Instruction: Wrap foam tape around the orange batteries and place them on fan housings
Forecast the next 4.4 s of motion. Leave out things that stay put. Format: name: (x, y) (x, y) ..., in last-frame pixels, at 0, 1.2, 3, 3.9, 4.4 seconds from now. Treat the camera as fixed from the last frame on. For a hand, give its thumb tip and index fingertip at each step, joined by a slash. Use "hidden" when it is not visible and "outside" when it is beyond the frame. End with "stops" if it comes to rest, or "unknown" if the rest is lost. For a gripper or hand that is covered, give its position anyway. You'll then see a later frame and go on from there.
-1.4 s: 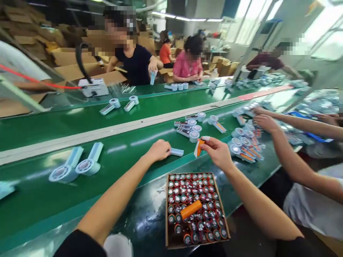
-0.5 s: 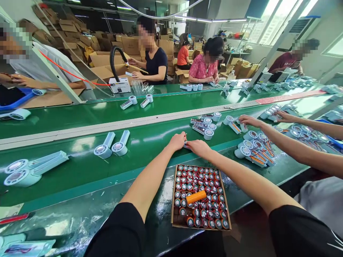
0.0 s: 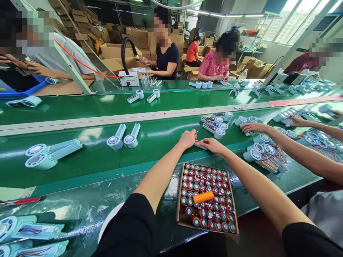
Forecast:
white foam tape roll: (111, 220) (133, 211) hidden (148, 208) (148, 208)
orange battery: (200, 144) (244, 135) stops
orange battery: (204, 197) (204, 197) (277, 180) (199, 137) (201, 138)
light blue fan housing: (197, 143) (240, 130) stops
light blue fan housing: (132, 136) (132, 136) (132, 136) (183, 139) (183, 141)
left hand: (199, 137)/(196, 135) (127, 235)/(129, 221) unknown
right hand: (201, 142)/(201, 144) outside (290, 193)/(292, 180) (199, 139)/(198, 131) (186, 145)/(185, 142)

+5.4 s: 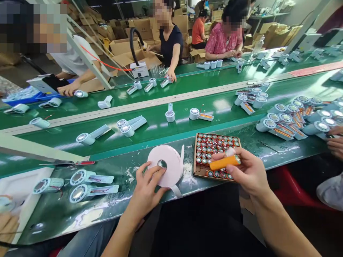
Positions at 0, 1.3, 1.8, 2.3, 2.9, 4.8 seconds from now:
white foam tape roll: (164, 166) (152, 164) (152, 164) (152, 164) (160, 164) (151, 167)
orange battery: (224, 163) (286, 154) (188, 118) (187, 119) (201, 115) (201, 115)
light blue fan housing: (170, 114) (179, 112) (182, 120) (184, 120) (207, 114) (207, 114)
left hand: (165, 185)/(165, 172) (184, 116)/(179, 114) (181, 116)/(181, 119) (184, 117)/(185, 114) (167, 181)/(160, 167) (161, 163)/(157, 155)
right hand: (223, 167)/(223, 159) (285, 150)/(289, 145) (186, 122)/(186, 121) (189, 120)/(189, 121) (211, 181)/(211, 176) (276, 119)/(290, 112)

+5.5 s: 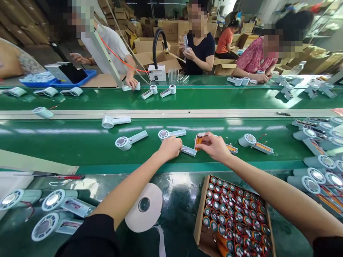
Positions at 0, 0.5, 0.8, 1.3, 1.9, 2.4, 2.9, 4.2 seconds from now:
white foam tape roll: (144, 206) (144, 206) (144, 206) (144, 206) (144, 202) (155, 223) (171, 219) (140, 209)
orange battery: (200, 142) (190, 150) (193, 149) (198, 149) hidden hidden hidden hidden
light blue fan housing: (182, 148) (185, 148) (187, 146) (194, 150) hidden hidden hidden hidden
left hand: (180, 150)/(181, 151) (185, 141)/(186, 143) (192, 142)/(188, 140) (197, 147)/(194, 139) (139, 240)/(143, 213) (147, 247)/(152, 239) (164, 243)/(171, 230) (173, 180)/(171, 169)
right hand: (197, 147)/(199, 141) (188, 155)/(188, 149) (188, 156)/(191, 150) (205, 155)/(204, 148) (246, 177)/(242, 165) outside (211, 229)/(212, 225) outside

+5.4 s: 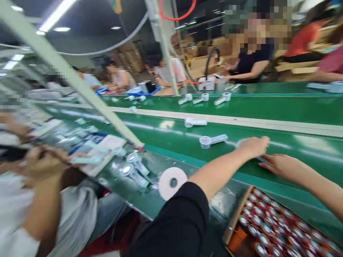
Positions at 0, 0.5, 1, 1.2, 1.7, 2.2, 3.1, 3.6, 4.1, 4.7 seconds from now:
white foam tape roll: (173, 183) (190, 194) (211, 207) (216, 182) (192, 194) (207, 210) (208, 211) (210, 222) (211, 216) (215, 224)
orange battery: hidden hidden hidden hidden (237, 235) (239, 231) (241, 239) (238, 232) (283, 255) outside
light blue fan housing: (256, 153) (307, 141) hidden hidden hidden hidden hidden hidden hidden hidden
right hand: (259, 164)/(256, 158) (304, 138)/(304, 142) (150, 191)/(156, 191) outside (255, 255)/(255, 252) (234, 228)/(246, 231) (244, 235)/(249, 242) (239, 235)/(244, 236) unknown

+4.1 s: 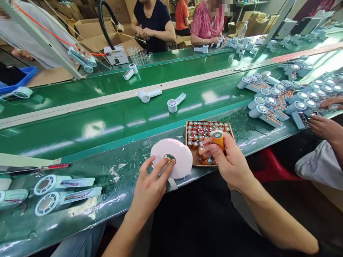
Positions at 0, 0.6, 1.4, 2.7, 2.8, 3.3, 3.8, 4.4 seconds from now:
white foam tape roll: (171, 158) (176, 160) (152, 145) (152, 145) (152, 145) (152, 145) (146, 150) (137, 158)
orange battery: (208, 143) (242, 118) (221, 92) (198, 106) (196, 103) (201, 98) hidden hidden
light blue fan housing: (176, 103) (176, 103) (190, 108) (193, 105) (193, 104) (196, 98) (245, 73) (245, 73)
left hand: (163, 174)/(174, 162) (172, 179)/(173, 165) (186, 110)/(188, 110) (198, 93)/(194, 97) (197, 92)/(194, 96) (179, 109)/(179, 104) unknown

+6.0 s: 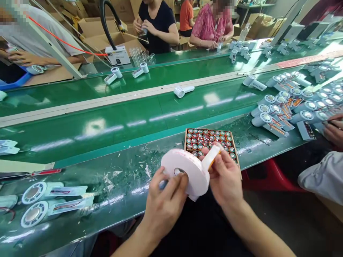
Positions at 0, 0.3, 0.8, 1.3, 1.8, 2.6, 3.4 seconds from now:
white foam tape roll: (184, 172) (136, 172) (141, 163) (146, 153) (146, 153) (138, 180) (146, 174)
orange battery: (212, 157) (258, 137) (257, 135) (231, 121) (215, 112) hidden hidden
light blue fan housing: (183, 91) (183, 91) (185, 84) (208, 109) (210, 113) (215, 110) (215, 103)
left hand: (182, 187)/(187, 176) (140, 184)/(140, 170) (188, 84)/(184, 84) (198, 110)/(201, 113) (208, 112)/(208, 113) (154, 167)/(152, 158) (145, 190)/(144, 179)
right hand: (219, 150)/(217, 138) (268, 128)/(276, 113) (259, 132)/(269, 118) unknown

